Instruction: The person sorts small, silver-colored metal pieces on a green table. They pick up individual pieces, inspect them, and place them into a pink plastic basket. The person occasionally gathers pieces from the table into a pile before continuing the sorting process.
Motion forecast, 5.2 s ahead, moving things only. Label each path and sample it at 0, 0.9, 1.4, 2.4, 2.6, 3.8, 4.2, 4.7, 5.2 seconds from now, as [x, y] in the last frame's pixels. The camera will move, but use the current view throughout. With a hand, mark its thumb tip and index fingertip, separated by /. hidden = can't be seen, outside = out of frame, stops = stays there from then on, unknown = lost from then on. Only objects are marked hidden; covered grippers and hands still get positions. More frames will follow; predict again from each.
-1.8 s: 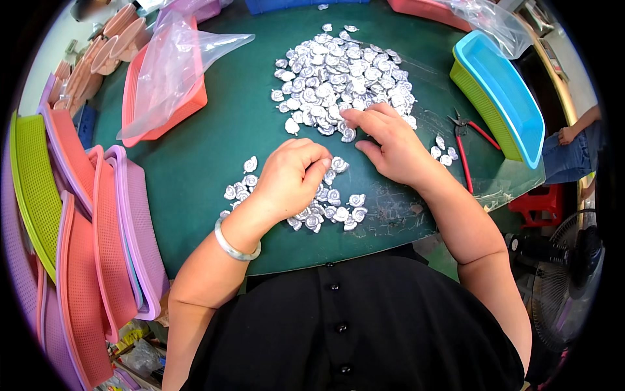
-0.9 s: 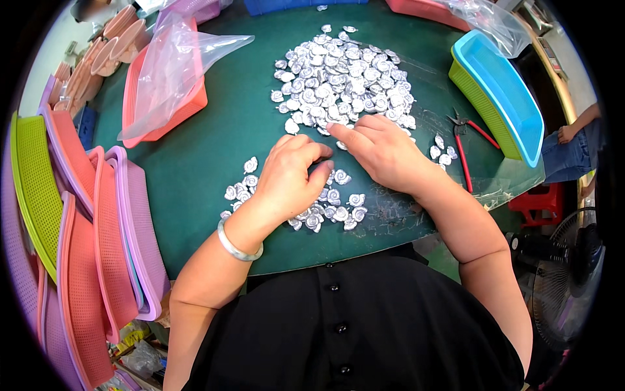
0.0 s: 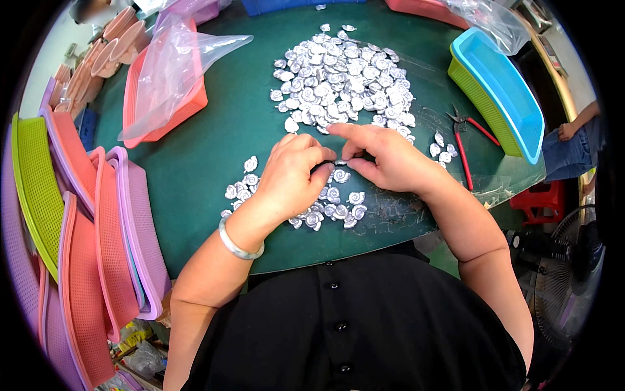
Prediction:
silver metal piece: [340, 162] [426, 173] hidden hidden hidden hidden hidden hidden hidden
silver metal piece: hidden hidden [370, 157] [358, 179] stops
silver metal piece: hidden hidden [377, 150] [378, 160] [378, 159] [383, 155] [363, 166] [349, 169] [348, 168]
right hand: [355, 164]/[331, 130] [437, 143]/[425, 112] [392, 158]/[375, 125] [385, 156]/[372, 129] [395, 159]/[376, 133] [395, 157]/[394, 122] [377, 164]/[369, 133] [366, 171]/[364, 126] [396, 148]/[389, 113]

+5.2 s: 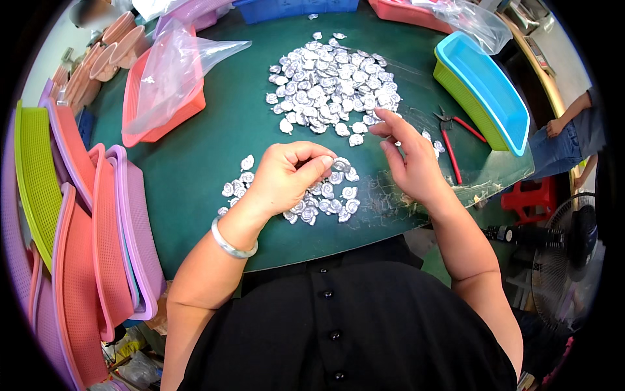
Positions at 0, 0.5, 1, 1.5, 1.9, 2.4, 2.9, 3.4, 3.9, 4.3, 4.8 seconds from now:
silver metal piece: [355, 140] [354, 155] [351, 157] [339, 158] hidden hidden hidden hidden hidden hidden hidden
silver metal piece: [342, 129] [342, 129] [342, 129] [342, 129] [344, 141] [347, 149] [342, 154] [336, 161] [337, 173] [337, 173] hidden
silver metal piece: hidden hidden hidden hidden hidden hidden [360, 130] [360, 129] [360, 128] [358, 149] [343, 161]
left hand: [328, 160]/[333, 160] [321, 177]/[318, 169] [320, 170]/[320, 164] [331, 172]/[327, 165] [329, 181]/[331, 175] [325, 177]/[324, 176] [327, 164]/[326, 159] [324, 157]/[324, 158] [325, 173]/[321, 172] [323, 169]/[318, 167] [329, 162]/[327, 160]
right hand: [387, 146]/[378, 113] [369, 159]/[354, 130] [366, 156]/[351, 129] [361, 154]/[353, 116] [363, 150]/[345, 124] [354, 159]/[345, 123] [353, 152]/[350, 122] [348, 162]/[340, 133] [377, 137]/[364, 109] [367, 153]/[352, 123] [352, 159]/[346, 130]

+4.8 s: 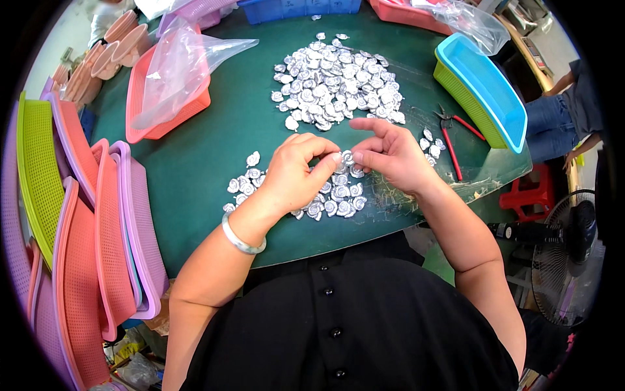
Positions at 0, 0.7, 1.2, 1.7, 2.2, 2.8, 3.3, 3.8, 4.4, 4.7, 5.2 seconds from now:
silver metal piece: hidden [398, 139] [375, 154] [355, 155] hidden hidden hidden hidden hidden hidden hidden
silver metal piece: hidden hidden hidden hidden [374, 125] [364, 143] [361, 148] hidden hidden hidden hidden
silver metal piece: hidden hidden hidden hidden hidden hidden hidden [375, 140] [366, 151] [367, 152] hidden
silver metal piece: hidden hidden hidden hidden hidden hidden hidden hidden hidden [375, 130] [364, 141]
left hand: [334, 159]/[332, 157] [349, 200]/[355, 185] [344, 189]/[344, 180] [337, 176]/[336, 166] [345, 194]/[350, 172] [339, 183]/[343, 165] [338, 182]/[342, 162] [362, 187]/[364, 159] [352, 185]/[353, 163] [367, 187]/[370, 154] [359, 188]/[354, 171]
right hand: [357, 156]/[350, 128] [409, 140]/[396, 116] [382, 157]/[371, 133] [371, 142]/[359, 117] [390, 136]/[377, 110] [368, 153]/[365, 117] [381, 135]/[375, 112] [386, 144]/[373, 115] [383, 139]/[374, 118] [391, 136]/[378, 114] [379, 146]/[368, 118]

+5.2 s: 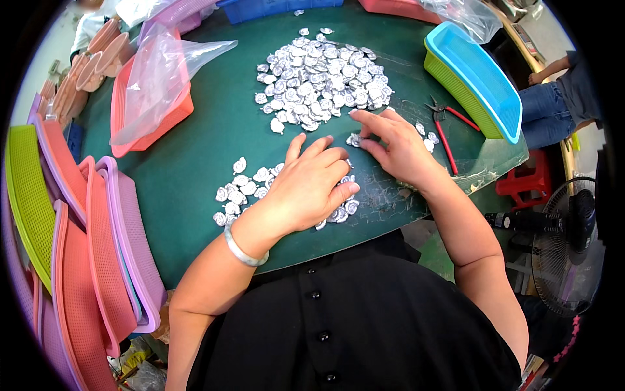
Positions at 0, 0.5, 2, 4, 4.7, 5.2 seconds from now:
silver metal piece: [353, 140] [350, 145] [349, 162] hidden hidden hidden
handful of silver metal pieces: hidden hidden hidden [284, 182] [281, 193] [265, 197]
left hand: [351, 189]/[344, 172] [347, 190]/[346, 169] [346, 194]/[348, 163] [367, 197]/[371, 162] [265, 241]/[223, 177] [281, 235]/[231, 170]
right hand: [369, 143]/[357, 115] [381, 129]/[369, 106] [374, 130]/[360, 104] unknown

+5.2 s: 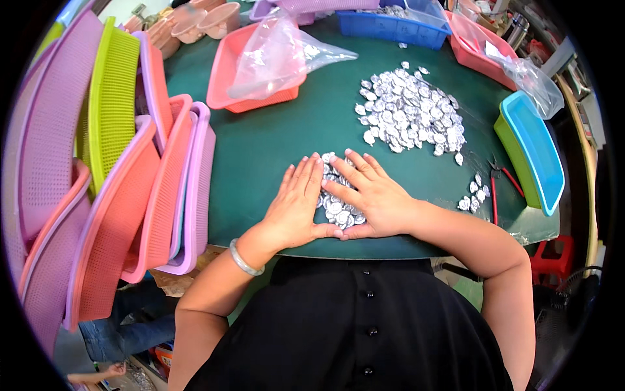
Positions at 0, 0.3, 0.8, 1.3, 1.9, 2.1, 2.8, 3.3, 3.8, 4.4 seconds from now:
clear plastic bag: [276, 57] [276, 57] [284, 45] [287, 49] [282, 49] [284, 48] [279, 51] [278, 50] [279, 52] [259, 47]
handful of silver metal pieces: [337, 194] [319, 181] [317, 166] [322, 164] [329, 151] [331, 148] [340, 134] [348, 129] [316, 82] [267, 30]
left hand: [339, 231]/[316, 160] [328, 204]/[303, 149] [282, 74]/[269, 53] [277, 66]/[268, 63] [272, 77]/[262, 75] [275, 66]/[259, 73] [270, 88]/[263, 83] [269, 55]/[261, 78] [270, 65]/[263, 73] [229, 19]/[236, 25]
right hand: [344, 232]/[327, 183] [323, 209]/[310, 185] [322, 186]/[313, 175] [320, 173]/[312, 163] [321, 166]/[318, 155] [317, 161]/[317, 154] [321, 141]/[322, 132] [327, 130]/[327, 122] [290, 67]/[294, 60] [231, 18]/[239, 21]

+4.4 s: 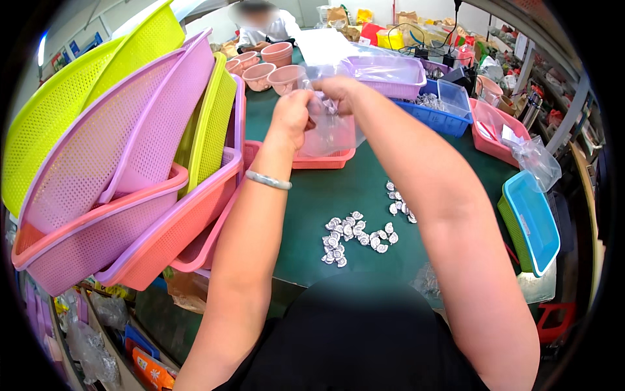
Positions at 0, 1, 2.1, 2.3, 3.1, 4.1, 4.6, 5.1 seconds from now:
clear plastic bag: [327, 122] [349, 122] [349, 122] [364, 90] [352, 97] [346, 113] stops
handful of silver metal pieces: [329, 104] [322, 141] stops
handful of silver metal pieces: [345, 233] [337, 238] [344, 220] [343, 212] [353, 91] hidden hidden hidden
small handful of silver metal pieces: hidden hidden [349, 245] [349, 245] [349, 245] [310, 245] [317, 249] [327, 253]
left hand: [311, 94]/[315, 101] [324, 232]/[325, 217] [360, 153]/[361, 133] [385, 122]/[379, 111] [343, 112]/[339, 113] [300, 278]/[327, 284] [301, 292]/[314, 289] [321, 218]/[332, 237]
right hand: [307, 90]/[311, 92] [338, 264]/[340, 213] [332, 225]/[329, 214] [333, 219]/[333, 211] [333, 68]/[340, 73] [313, 262]/[305, 247] [301, 315]/[292, 312] [373, 148]/[369, 115]

